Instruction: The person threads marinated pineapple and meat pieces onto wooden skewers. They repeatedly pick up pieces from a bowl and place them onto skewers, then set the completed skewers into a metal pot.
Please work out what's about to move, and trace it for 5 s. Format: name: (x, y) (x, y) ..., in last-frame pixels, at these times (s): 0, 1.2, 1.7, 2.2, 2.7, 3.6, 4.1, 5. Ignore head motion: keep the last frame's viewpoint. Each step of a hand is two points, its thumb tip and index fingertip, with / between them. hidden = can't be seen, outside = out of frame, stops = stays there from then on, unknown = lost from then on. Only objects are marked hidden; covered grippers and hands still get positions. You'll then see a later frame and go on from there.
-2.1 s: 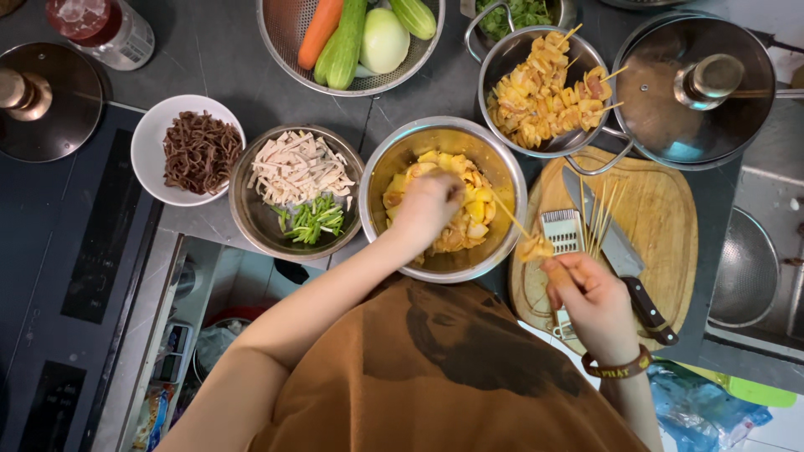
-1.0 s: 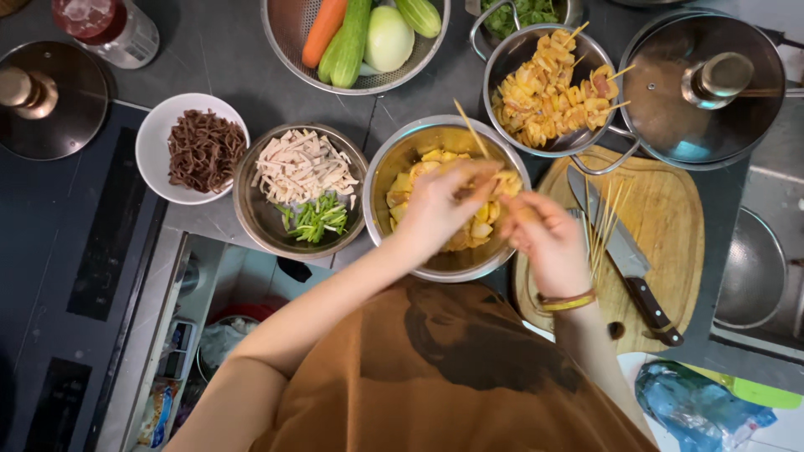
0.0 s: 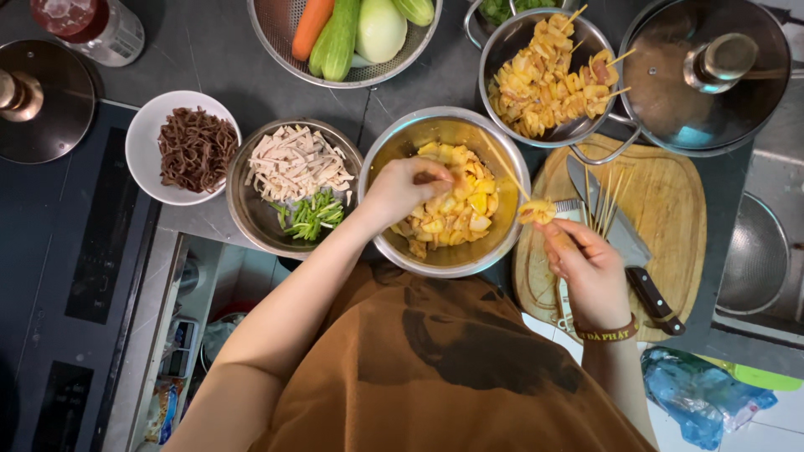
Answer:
wooden skewer with meat and pineapple: (533, 206) (523, 235) (514, 230) (507, 221) (512, 208) (513, 221) stops
marinated meat slice: (442, 183) (438, 160) (440, 147) (477, 162) (473, 142) (450, 146) (434, 144) (439, 138)
left hand: (450, 188)/(451, 178) (432, 141)/(451, 137) (451, 153)/(464, 139) (481, 164)/(482, 165) (499, 159)/(499, 154) (472, 158)/(463, 117) (449, 145)/(436, 121) (452, 157)/(450, 120)
right hand: (550, 230)/(542, 226) (542, 250)/(536, 246) (531, 252)/(526, 246) (523, 242)/(515, 234) (528, 231)/(519, 226) (528, 246)/(529, 236) (537, 243)/(537, 233) (532, 250)/(534, 235)

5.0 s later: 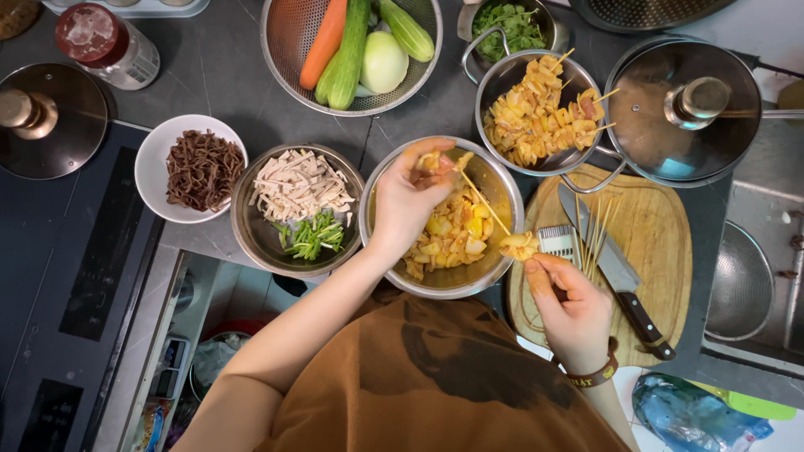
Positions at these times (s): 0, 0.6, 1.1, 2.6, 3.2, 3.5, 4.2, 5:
wooden skewer with meat and pineapple: (515, 241) (510, 210) (516, 239) (525, 212) (501, 251) (500, 251) (503, 213) (524, 246)
marinated meat slice: (442, 163) (505, 207) hidden hidden hidden hidden hidden hidden
pineapple piece: hidden hidden (444, 172) (519, 200) hidden hidden hidden hidden
pale onion piece: hidden hidden hidden hidden (444, 187) (446, 184) (491, 205) hidden
left hand: (453, 181)/(452, 147) (497, 215)/(500, 182) (441, 170)/(439, 166) (428, 223)/(436, 196) (437, 200)/(439, 184) (441, 193)/(442, 184) (482, 214)/(493, 195) (470, 211)/(464, 198)
right hand: (529, 270)/(530, 256) (522, 242)/(517, 234) (535, 267)/(534, 257) (545, 240)/(538, 231) (518, 273)/(515, 267) (518, 270)/(512, 266) (522, 238)/(515, 231) (546, 270)/(542, 265)

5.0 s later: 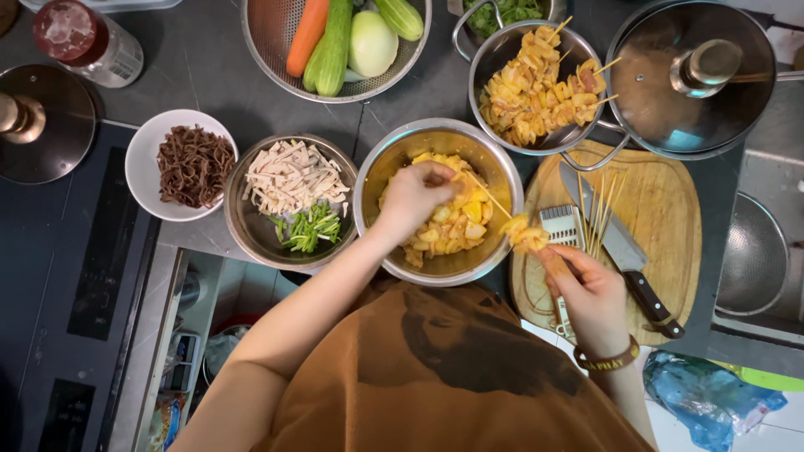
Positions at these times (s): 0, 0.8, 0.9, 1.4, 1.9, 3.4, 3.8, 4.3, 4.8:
wooden skewer with meat and pineapple: (520, 230) (503, 191) (508, 185) (507, 210) (518, 225) (502, 233) (491, 223) (516, 209) (505, 228)
pineapple piece: (460, 183) (496, 179) (502, 172) hidden hidden hidden hidden hidden hidden
marinated meat slice: hidden hidden hidden hidden (439, 203) (439, 192) (463, 193) (430, 170) (434, 175)
left hand: (464, 195)/(457, 182) (483, 181)/(492, 165) (471, 170)/(467, 146) (452, 230)/(448, 213) (451, 207)/(443, 196) (443, 195)/(419, 204) (468, 200)/(477, 215) (442, 180)/(436, 151) (442, 184)/(433, 159)
right hand: (542, 253)/(539, 248) (521, 215)/(515, 206) (531, 216)/(525, 205) (533, 240)/(530, 228) (546, 256)/(542, 247) (534, 268)/(529, 263) (504, 254)/(503, 247) (545, 245)/(539, 235) (539, 259)/(535, 249)

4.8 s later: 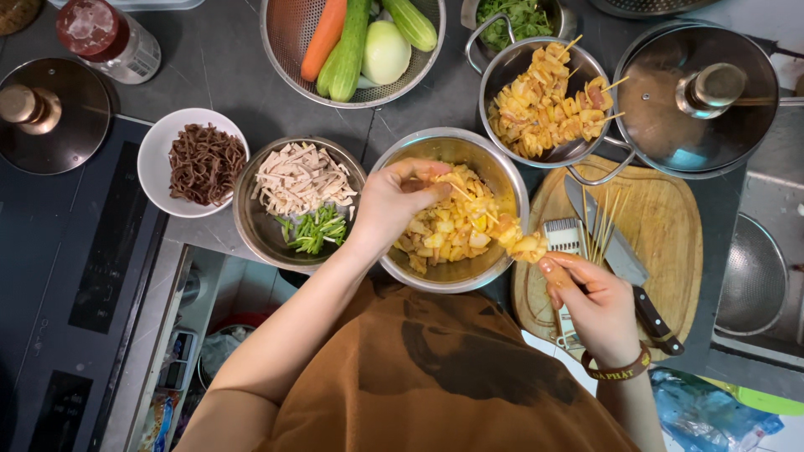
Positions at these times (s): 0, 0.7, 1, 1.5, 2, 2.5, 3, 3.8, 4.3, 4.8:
wooden skewer with meat and pineapple: (513, 236) (507, 205) (507, 201) (519, 204) (514, 236) (506, 235) (492, 215) (515, 208) (515, 232) (511, 234)
marinated meat slice: (446, 181) (495, 186) (497, 183) hidden hidden hidden hidden hidden hidden hidden
pale onion piece: hidden hidden hidden hidden (453, 183) (458, 183) (477, 192) hidden hidden hidden
left hand: (453, 189)/(446, 165) (460, 185)/(456, 159) (474, 173)/(477, 166) (478, 237)/(487, 229) (458, 196)/(453, 181) (453, 189)/(458, 176) (466, 192)/(478, 180) (457, 211)/(443, 187) (449, 198)/(456, 178) (458, 183)/(454, 169)
right hand: (545, 268)/(542, 258) (531, 240)/(527, 227) (534, 236)/(527, 226) (544, 238)/(542, 228) (545, 268)/(541, 259) (532, 265)/(528, 255) (512, 235)/(505, 230) (543, 236)/(534, 229) (550, 263)/(541, 253) (546, 267)/(538, 259)

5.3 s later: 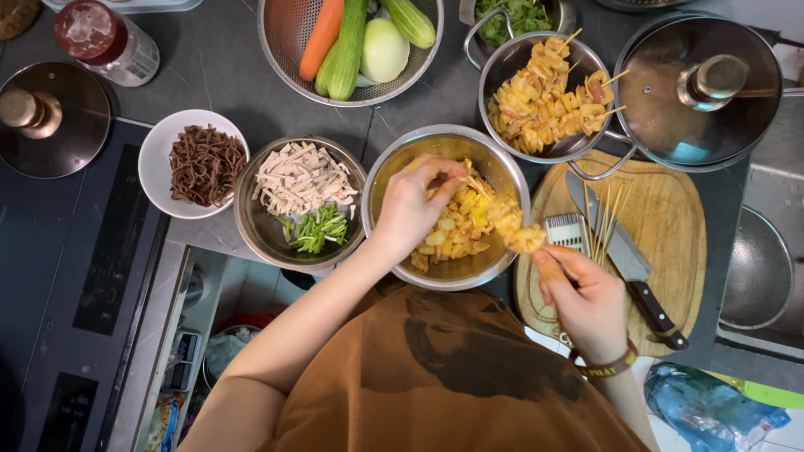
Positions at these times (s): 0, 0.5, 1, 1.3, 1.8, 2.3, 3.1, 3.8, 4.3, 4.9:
wooden skewer with meat and pineapple: (509, 221) (510, 211) (510, 228) (518, 227) (526, 225) (523, 226) (512, 231) (501, 222) (502, 231) (501, 239)
pinkish marinated meat slice: hidden hidden hidden hidden hidden hidden (449, 172) (461, 189) (462, 198) (467, 216)
left hand: (460, 181)/(462, 171) (421, 210)/(425, 201) (422, 214)/(423, 208) (424, 230)/(420, 218) (429, 205)/(442, 210) (445, 211)/(450, 198) (460, 177)/(453, 165) (451, 191)/(450, 166) (441, 192)/(434, 168) (467, 218)/(478, 198)
right hand: (538, 257)/(534, 247) (539, 243)/(533, 233) (541, 260)/(537, 250) (550, 259)/(548, 250) (559, 258)/(556, 251) (556, 259)/(552, 249) (548, 264)/(543, 255) (537, 253)/(531, 243) (547, 270)/(539, 258) (547, 265)/(530, 258)

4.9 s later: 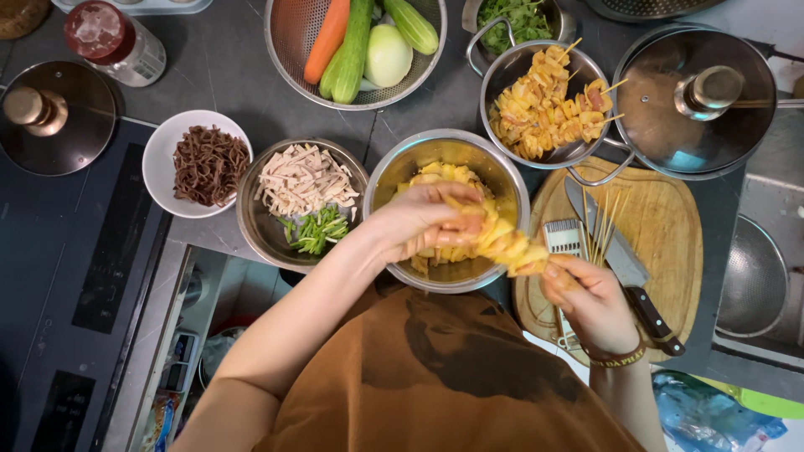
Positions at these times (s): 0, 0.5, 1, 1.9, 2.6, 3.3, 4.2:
wooden skewer with meat and pineapple: (502, 241) (500, 226) (507, 235) (483, 186) (489, 177) (493, 175) (498, 221)
pinkish marinated meat slice: (470, 217) (467, 195) (479, 208) (473, 140) (477, 133) (476, 127) (476, 191)
left hand: (470, 220)/(481, 200) (454, 183)/(446, 153) (467, 204)/(482, 180) (488, 191)/(487, 163) (507, 216)/(501, 165) (490, 166)/(461, 135) (402, 221)/(406, 226)
right hand: (547, 268)/(531, 261) (548, 271)/(540, 259) (556, 270)/(542, 260) (495, 231)/(488, 224) (501, 219)/(497, 219) (505, 218)/(500, 213) (529, 265)/(520, 257)

